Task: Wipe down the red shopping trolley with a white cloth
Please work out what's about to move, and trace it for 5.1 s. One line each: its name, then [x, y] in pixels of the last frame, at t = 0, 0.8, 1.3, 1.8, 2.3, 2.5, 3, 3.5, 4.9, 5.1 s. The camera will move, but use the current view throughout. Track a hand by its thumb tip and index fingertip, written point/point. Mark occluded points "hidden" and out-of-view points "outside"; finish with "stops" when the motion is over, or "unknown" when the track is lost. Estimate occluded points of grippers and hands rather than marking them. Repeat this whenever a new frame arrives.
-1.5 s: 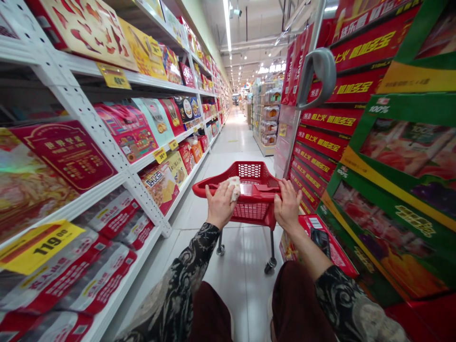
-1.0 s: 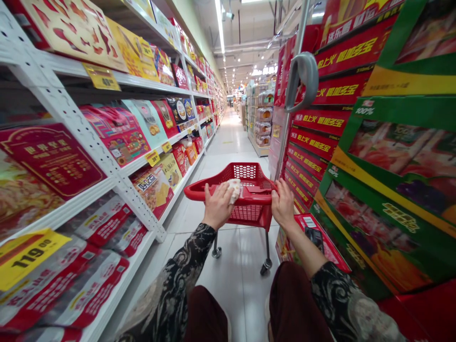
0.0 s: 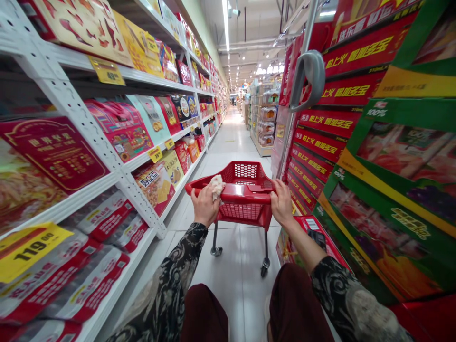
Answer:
white cloth: [217, 186] [215, 195] [216, 194] [230, 193] [223, 194] [238, 196] [245, 194] [241, 190] [245, 195] [248, 194]
left hand: [218, 195]/[217, 186] [215, 205]/[217, 195] [217, 202]/[218, 195] [229, 204]/[230, 195] [224, 204]/[225, 197] [235, 207]/[238, 197] [241, 206]/[243, 194] [237, 196]/[240, 191] [243, 202]/[245, 194] [246, 200]/[247, 193]
right hand: [273, 192]/[271, 180] [253, 200]/[249, 190] [250, 202]/[246, 190] [257, 194]/[257, 182] [255, 197]/[252, 188] [252, 198]/[249, 188] [258, 197]/[255, 188] [263, 196]/[263, 186] [281, 200]/[278, 188] [284, 196]/[281, 185]

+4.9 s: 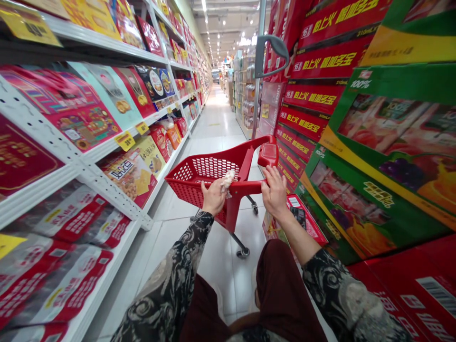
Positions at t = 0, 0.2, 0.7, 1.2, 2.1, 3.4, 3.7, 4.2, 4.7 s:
white cloth: [228, 180] [231, 179] [211, 185] [210, 187] [232, 185] [243, 178] [240, 176] [287, 157] [251, 177]
left hand: [225, 187]/[228, 179] [228, 185]/[230, 178] [211, 194]/[211, 184] [211, 197]/[211, 185] [229, 197]/[231, 184] [242, 191]/[238, 177] [243, 187]/[239, 181] [234, 196]/[231, 182] [230, 204]/[230, 184]
right hand: [264, 183]/[261, 170] [267, 179]/[264, 167] [252, 192]/[249, 178] [242, 199]/[238, 185] [242, 202]/[239, 187] [248, 187]/[247, 178] [241, 199]/[237, 181] [287, 177]/[278, 160] [251, 197]/[242, 190]

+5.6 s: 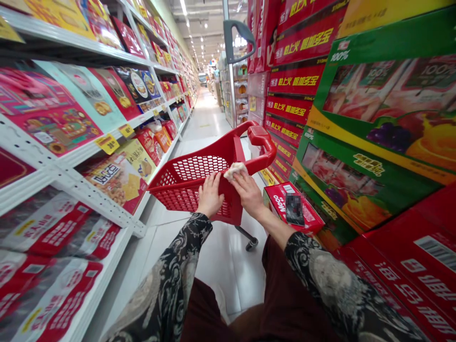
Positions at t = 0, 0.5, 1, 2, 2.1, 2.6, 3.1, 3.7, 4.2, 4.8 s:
red shopping trolley: [208, 178] [208, 178] [205, 178] [206, 180] [206, 179] [206, 178] [203, 181] [197, 186] [193, 186] [191, 185]
white cloth: [235, 170] [235, 189] [230, 194] [226, 174] [227, 184] [250, 159] [234, 185] [232, 172] [248, 150] [250, 146]
left hand: [221, 195]/[220, 173] [230, 196]/[230, 191] [229, 199]/[236, 197] [212, 195]/[211, 173] [210, 194]/[211, 174] [215, 187]/[209, 171] [217, 193]/[212, 173] [212, 195]/[207, 175] [209, 196]/[205, 176] [209, 196]/[204, 177]
right hand: [239, 187]/[230, 179] [245, 202]/[239, 185] [237, 204]/[226, 192] [230, 192]/[220, 185] [229, 200]/[219, 194] [251, 176]/[243, 167] [240, 199]/[230, 193] [234, 186]/[226, 179] [250, 171]/[242, 157] [251, 164]/[243, 152]

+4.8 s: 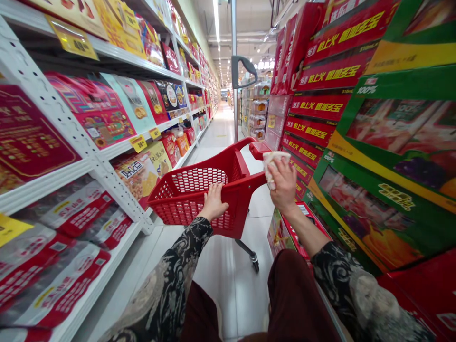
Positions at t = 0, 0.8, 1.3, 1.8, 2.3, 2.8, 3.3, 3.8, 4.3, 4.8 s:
white cloth: [273, 162] [245, 192] [250, 179] [247, 188] [242, 206] [249, 196] [265, 172] [262, 174] [245, 189] [243, 186]
left hand: [225, 205]/[222, 185] [223, 207]/[223, 186] [223, 207]/[222, 186] [223, 207]/[222, 186] [222, 206]/[221, 186] [228, 206]/[228, 184] [233, 204]/[234, 183] stops
right hand: [272, 180]/[265, 168] [249, 208]/[240, 201] [254, 196]/[245, 187] [252, 204]/[243, 195] [248, 219]/[238, 213] [255, 212]/[245, 205] [267, 187]/[259, 175] [270, 188]/[263, 175] [254, 202]/[244, 194] [247, 204]/[238, 197]

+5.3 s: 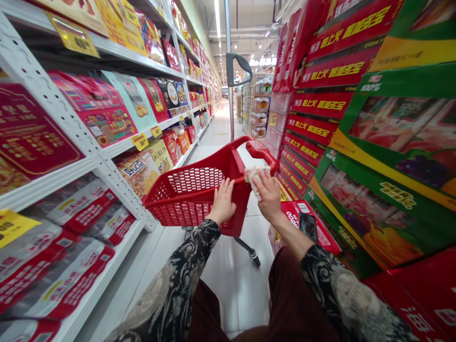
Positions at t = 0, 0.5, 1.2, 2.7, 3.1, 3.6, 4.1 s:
white cloth: [254, 176] [253, 183] [270, 158] [246, 173] [238, 177] [241, 176] [232, 184]
left hand: [231, 204]/[234, 181] [231, 204]/[234, 181] [229, 204]/[232, 182] [212, 209]/[210, 189] unknown
right hand: [260, 191]/[252, 182] [259, 199]/[251, 190] [272, 174]/[265, 162] [253, 179]/[245, 174] [242, 189]/[235, 182] [245, 186]/[238, 179] [240, 196]/[234, 177]

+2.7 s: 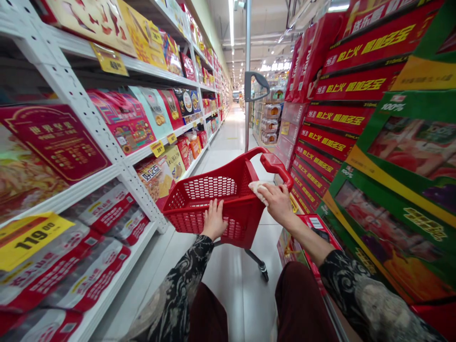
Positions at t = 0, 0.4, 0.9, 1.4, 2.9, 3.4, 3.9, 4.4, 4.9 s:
red shopping trolley: [219, 202] [226, 201] [227, 202] [219, 202] hidden [209, 226] [211, 230] [214, 226] [223, 212]
white cloth: [258, 189] [250, 192] [253, 191] [244, 199] hidden [227, 221] [249, 217] [223, 219] [252, 203]
right hand: [265, 195]/[257, 190] [254, 204]/[247, 197] [257, 201]/[250, 194] [251, 211]/[246, 192] unknown

